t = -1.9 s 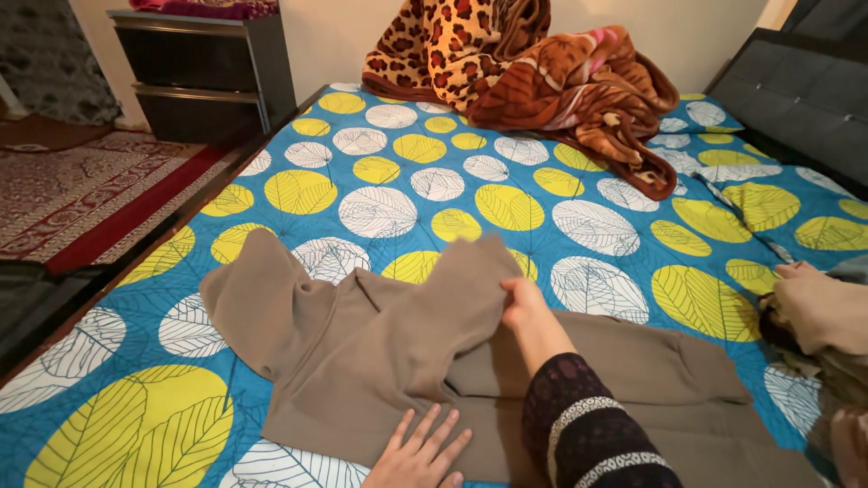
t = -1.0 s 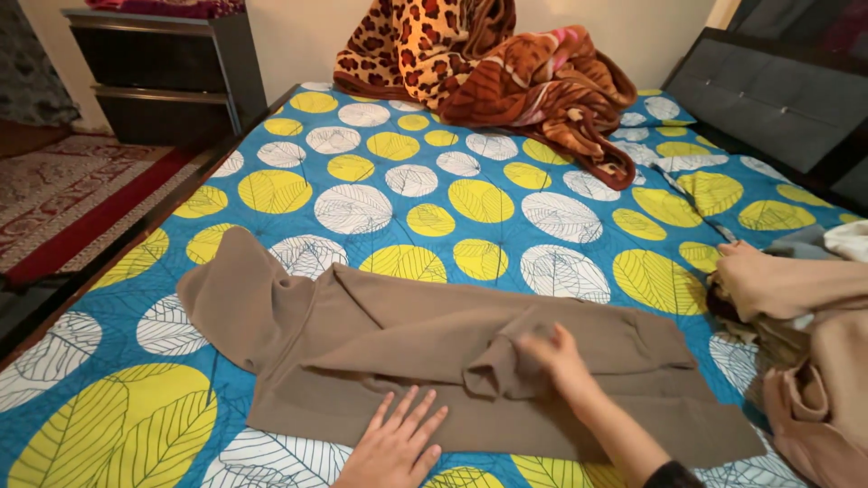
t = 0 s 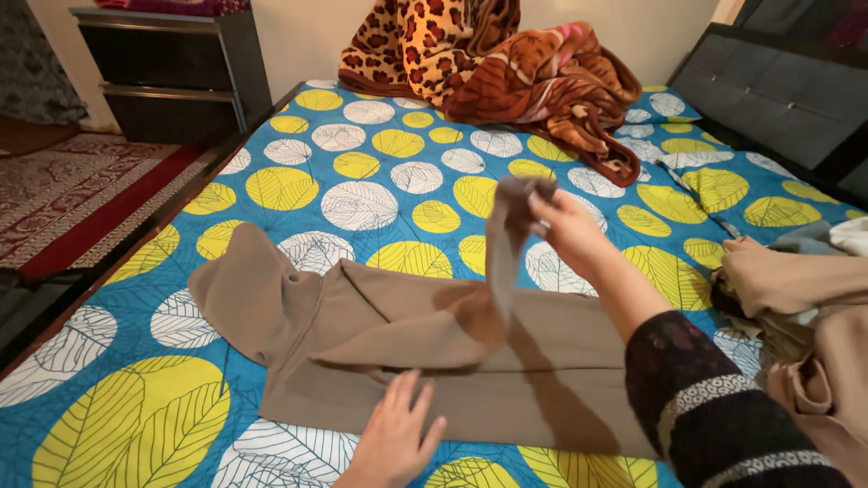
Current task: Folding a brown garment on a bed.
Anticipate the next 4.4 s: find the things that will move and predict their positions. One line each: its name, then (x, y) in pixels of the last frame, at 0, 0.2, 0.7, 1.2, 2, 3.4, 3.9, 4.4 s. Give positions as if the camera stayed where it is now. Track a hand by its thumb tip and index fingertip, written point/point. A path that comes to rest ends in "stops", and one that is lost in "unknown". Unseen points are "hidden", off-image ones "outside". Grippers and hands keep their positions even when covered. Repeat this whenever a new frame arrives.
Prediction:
brown hoodie: (454, 355) (454, 353) (460, 361) (461, 359) (463, 364) stops
left hand: (441, 424)/(432, 385) (432, 410)/(421, 377) (435, 409)/(425, 369) (416, 418)/(412, 395) (303, 461)/(313, 431) (308, 434)/(296, 435) (387, 397)/(382, 385) (419, 391)/(415, 358)
right hand: (525, 207)/(513, 198) (537, 123)/(528, 107) (726, 218)/(675, 219) (681, 374)/(698, 351) (694, 408)/(722, 381) (693, 403)/(720, 419) (626, 425)/(630, 390) (663, 434)/(662, 399)

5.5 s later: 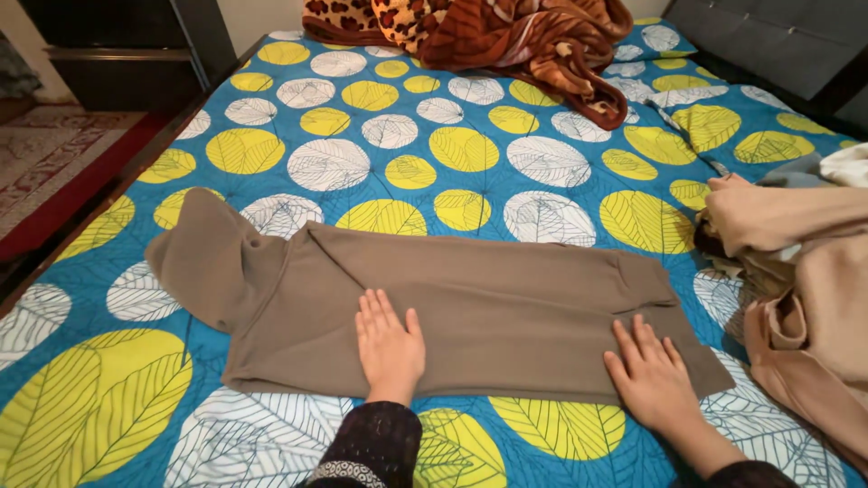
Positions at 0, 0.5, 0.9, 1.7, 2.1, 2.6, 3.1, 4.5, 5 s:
left hand: (411, 312)/(378, 290) (291, 343)/(264, 317) (323, 318)/(310, 324) (378, 322)/(373, 314) (436, 334)/(423, 300) (436, 335)/(424, 301) (435, 333)/(423, 300) (379, 290)/(362, 271) (348, 279)/(323, 263)
right hand: (610, 364)/(617, 326) (651, 374)/(641, 349) (650, 374)/(639, 347) (637, 375)/(634, 337) (584, 373)/(633, 344) (582, 384)/(605, 340) (571, 354)/(570, 311) (604, 354)/(596, 325) (602, 355)/(601, 322)

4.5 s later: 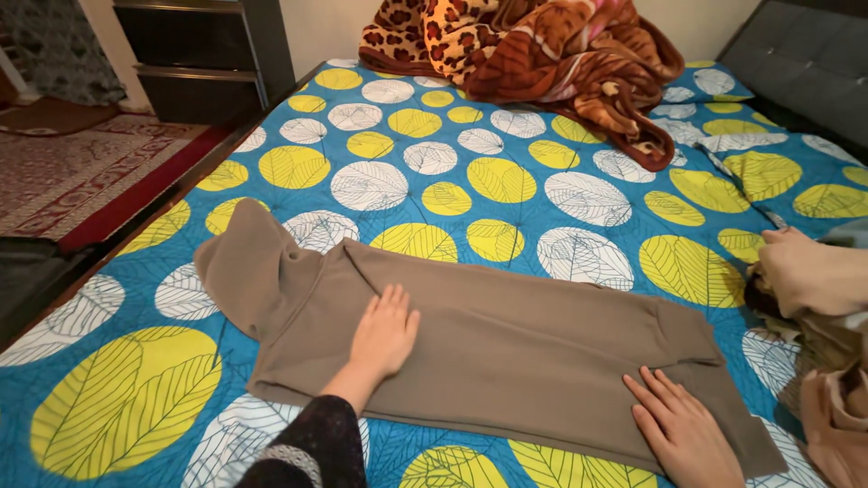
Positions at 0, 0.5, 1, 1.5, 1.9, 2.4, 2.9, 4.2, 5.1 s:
left hand: (405, 315)/(391, 294) (377, 301)/(355, 282) (496, 328)/(480, 297) (501, 329)/(485, 298) (497, 329)/(480, 298) (497, 329)/(479, 297) (477, 319)/(465, 290) (356, 260)/(321, 256) (357, 254)/(328, 242)
right hand: (638, 412)/(630, 378) (636, 413)/(636, 375) (627, 404)/(634, 379) (615, 407)/(642, 398) (580, 332)/(592, 332) (605, 304)/(618, 281) (499, 305)/(517, 284) stops

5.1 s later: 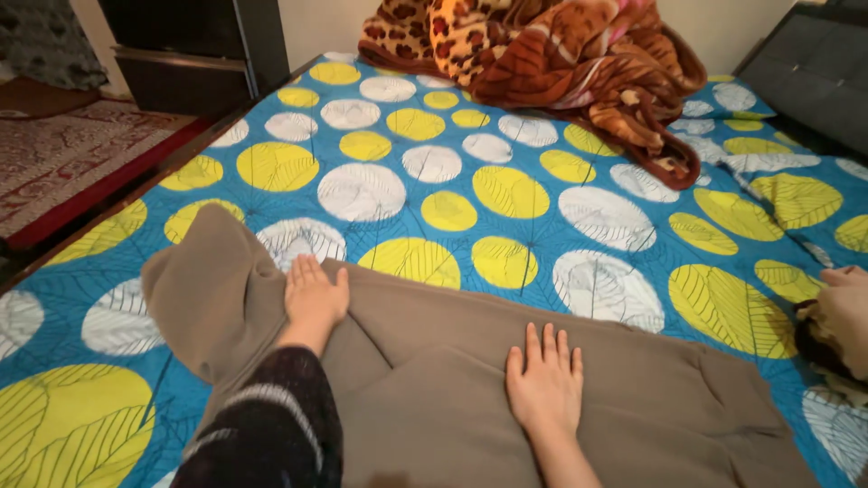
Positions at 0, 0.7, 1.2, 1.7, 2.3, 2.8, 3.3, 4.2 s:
left hand: (346, 273)/(313, 258) (329, 309)/(306, 285) (458, 398)/(443, 355) (277, 377)/(257, 344) (528, 459)/(506, 400) (478, 393)/(459, 350) (438, 348)/(427, 348) (536, 432)/(521, 386)
right hand: (516, 348)/(536, 322) (507, 349)/(526, 321) (572, 414)/(582, 373) (709, 461)/(715, 418) (543, 463)/(551, 413) (497, 456)/(503, 418) outside/(469, 443) (576, 440)/(593, 398)

